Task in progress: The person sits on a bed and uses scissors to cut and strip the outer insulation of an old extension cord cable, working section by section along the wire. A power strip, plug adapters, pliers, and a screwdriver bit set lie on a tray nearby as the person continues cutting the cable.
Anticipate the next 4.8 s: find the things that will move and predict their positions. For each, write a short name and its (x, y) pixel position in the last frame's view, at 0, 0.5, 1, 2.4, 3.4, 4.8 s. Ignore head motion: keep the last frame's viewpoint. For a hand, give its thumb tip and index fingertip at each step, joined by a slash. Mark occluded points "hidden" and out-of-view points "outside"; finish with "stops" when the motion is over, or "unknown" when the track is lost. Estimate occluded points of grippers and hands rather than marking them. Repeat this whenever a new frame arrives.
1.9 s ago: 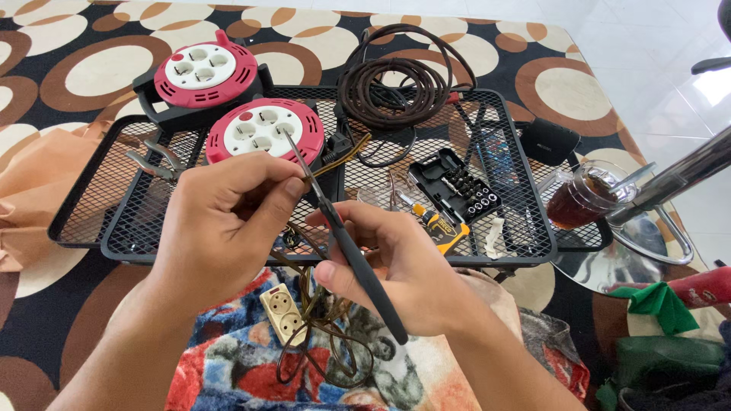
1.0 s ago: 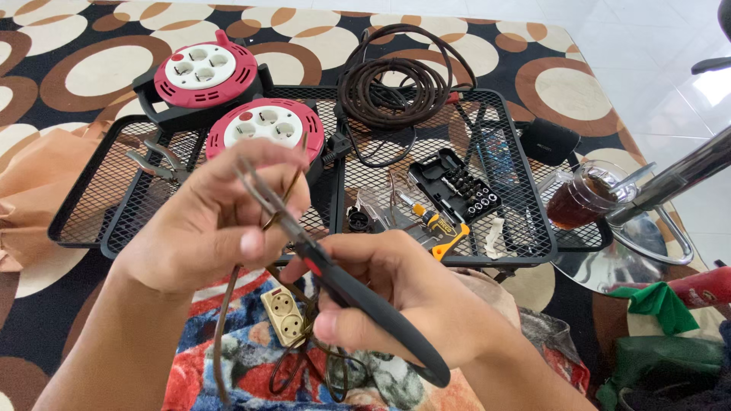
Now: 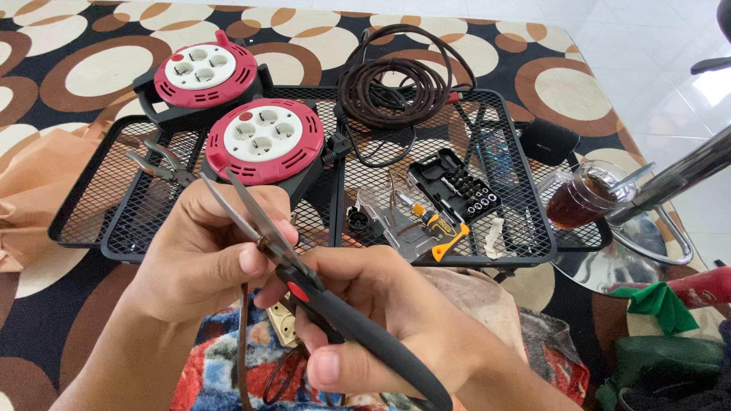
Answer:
black-handled scissors: (306, 291) (302, 300) (309, 268) (352, 149) (404, 200) (349, 180)
old brown extension cord with beige power strip: (258, 245) (254, 255) (266, 264) (291, 226) (283, 223) (296, 244)
left hand: (254, 260)/(283, 236) (248, 269)/(277, 243) (265, 221)/(228, 183) (281, 231)/(291, 228) (273, 229)/(283, 234) (293, 264)/(292, 257)
right hand: (298, 370)/(263, 312) (293, 379)/(264, 324) (297, 340)/(273, 284) (319, 208)/(324, 152) (370, 231)/(378, 188) (313, 222)/(324, 189)

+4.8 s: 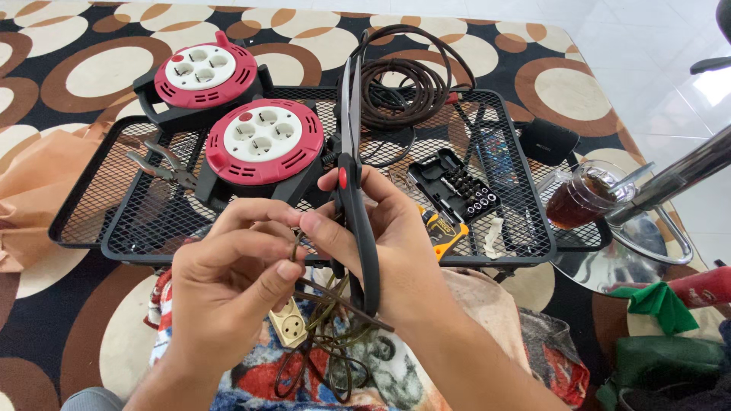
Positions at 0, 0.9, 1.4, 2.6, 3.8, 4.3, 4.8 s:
black-handled scissors: (348, 180) (364, 185) (358, 185) (391, 242) (321, 274) stops
old brown extension cord with beige power strip: (296, 244) (286, 226) (304, 232) (270, 217) (292, 232) stops
left hand: (293, 264)/(292, 257) (278, 238)/(282, 231) (291, 255)/(290, 248) (258, 224)/(272, 231) (279, 240)/(283, 247) stops
right hand: (313, 222)/(324, 189) (332, 223)/(347, 192) (321, 223)/(340, 187) (377, 289)/(369, 236) (324, 330)/(306, 260) stops

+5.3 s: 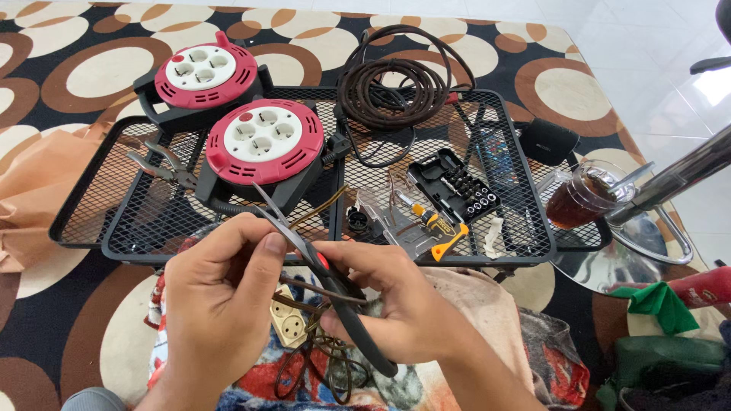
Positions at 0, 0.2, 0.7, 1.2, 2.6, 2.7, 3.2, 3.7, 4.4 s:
black-handled scissors: (323, 269) (326, 267) (327, 286) (329, 297) (324, 288) (324, 288) (322, 290) (320, 272) (328, 278)
old brown extension cord with beige power strip: (290, 228) (291, 226) (288, 240) (281, 258) (285, 292) (286, 292) (282, 295) (288, 263) (280, 226)
left hand: (277, 238)/(287, 247) (279, 240)/(290, 239) (279, 250)/(265, 166) (269, 259)/(305, 236) (276, 255)/(311, 264) (276, 255)/(312, 263) (274, 259)/(308, 267) (271, 242)/(257, 202) (266, 238)/(270, 227)
right hand: (325, 326)/(307, 252) (326, 322)/(311, 252) (352, 340)/(304, 293) (377, 340)/(304, 315) (351, 346)/(316, 310) (350, 347)/(315, 311) (344, 349)/(317, 319) (338, 322)/(303, 278) (334, 333)/(303, 280)

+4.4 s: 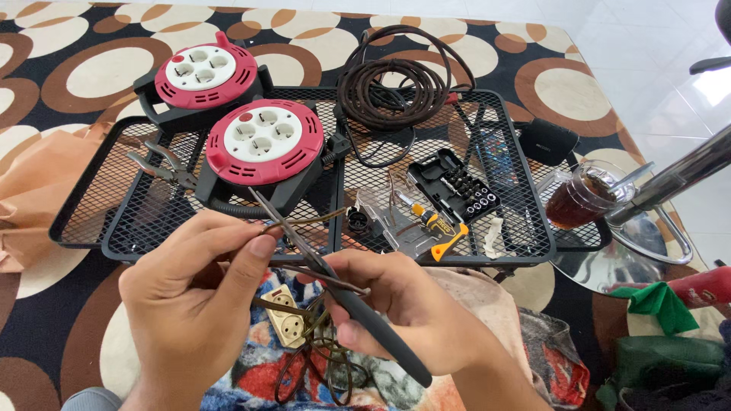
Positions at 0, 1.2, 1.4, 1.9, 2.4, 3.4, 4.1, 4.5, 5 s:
black-handled scissors: (328, 277) (329, 276) (328, 276) (327, 272) (334, 230) (348, 217) (357, 158) (352, 180) (354, 178)
old brown extension cord with beige power strip: (280, 226) (282, 221) (282, 221) (288, 219) (307, 184) (324, 168) (344, 119) (336, 132) (340, 135)
left hand: (266, 238)/(270, 227) (269, 232)/(271, 224) (270, 231)/(274, 229) (276, 230)/(277, 223) (291, 190)/(289, 186) (312, 173)/(316, 178) (335, 118)/(343, 130) (325, 134)/(331, 148) (331, 138)/(336, 151)
right hand: (334, 333)/(303, 279) (324, 320)/(302, 266) (320, 319)/(301, 265) (322, 312)/(302, 267) (335, 264)/(314, 240) (341, 248)/(326, 216) (355, 190)/(341, 165) (348, 208)/(340, 178) (349, 209)/(337, 184)

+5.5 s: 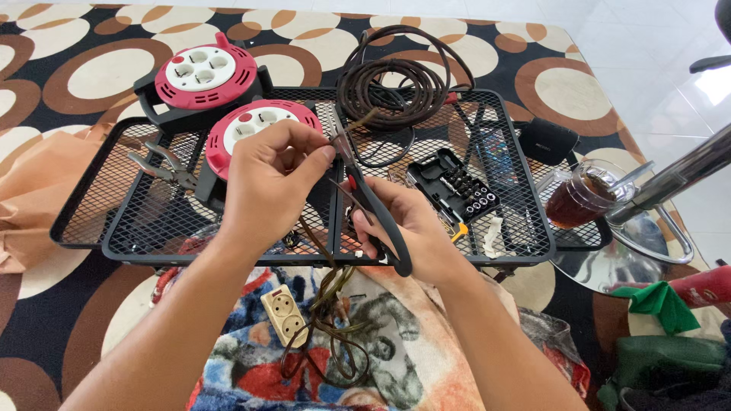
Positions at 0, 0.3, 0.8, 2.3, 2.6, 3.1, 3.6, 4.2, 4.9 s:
black-handled scissors: (358, 186) (353, 188) (349, 196) (357, 161) (353, 180) (350, 185) (339, 203) (336, 199) (319, 231)
old brown extension cord with beige power strip: (337, 139) (331, 145) (322, 152) (340, 111) (332, 126) (333, 132) (305, 142) (310, 145) (282, 179)
left hand: (328, 154)/(325, 153) (319, 152)/(323, 152) (310, 163)/(312, 158) (329, 114)/(329, 122) (322, 130)/(325, 140) (324, 136)/(331, 152) (294, 148)/(302, 151) (301, 156)/(301, 158) (271, 193)/(276, 191)
right hand: (352, 213)/(339, 195) (352, 219)/(335, 195) (363, 232)/(328, 207) (356, 191)/(342, 174) (349, 208)/(337, 191) (348, 215)/(333, 197) (334, 230)/(323, 206) (334, 230)/(324, 208) (327, 266)/(304, 245)

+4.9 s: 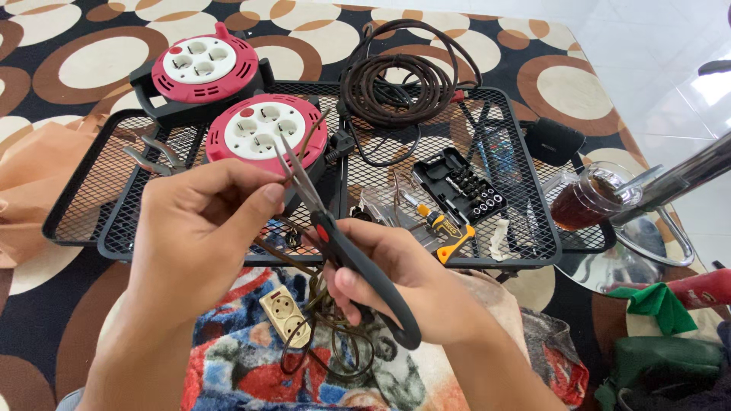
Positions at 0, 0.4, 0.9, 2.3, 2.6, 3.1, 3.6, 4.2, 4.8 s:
black-handled scissors: (327, 234) (411, 164) (381, 163) (323, 181) (350, 194) (368, 125) (352, 138) (364, 175) (311, 245)
old brown extension cord with beige power strip: (288, 179) (310, 213) (305, 238) (231, 163) (229, 179) (263, 205) (281, 202) (249, 174) (254, 179)
left hand: (276, 194)/(281, 191) (295, 225)/(302, 220) (293, 250)/(300, 241) (226, 164)/(230, 117) (218, 183)/(225, 165) (246, 210)/(258, 197) (274, 212)/(275, 199) (245, 185)/(254, 181) (238, 183)/(254, 189)
right hand: (336, 272)/(310, 249) (359, 199)/(384, 169) (334, 203)/(352, 172) (316, 216)/(301, 194) (322, 224)/(321, 183) (311, 172)/(337, 136) (303, 178)/(325, 147) (329, 210)/(337, 190) (284, 300)/(289, 263)

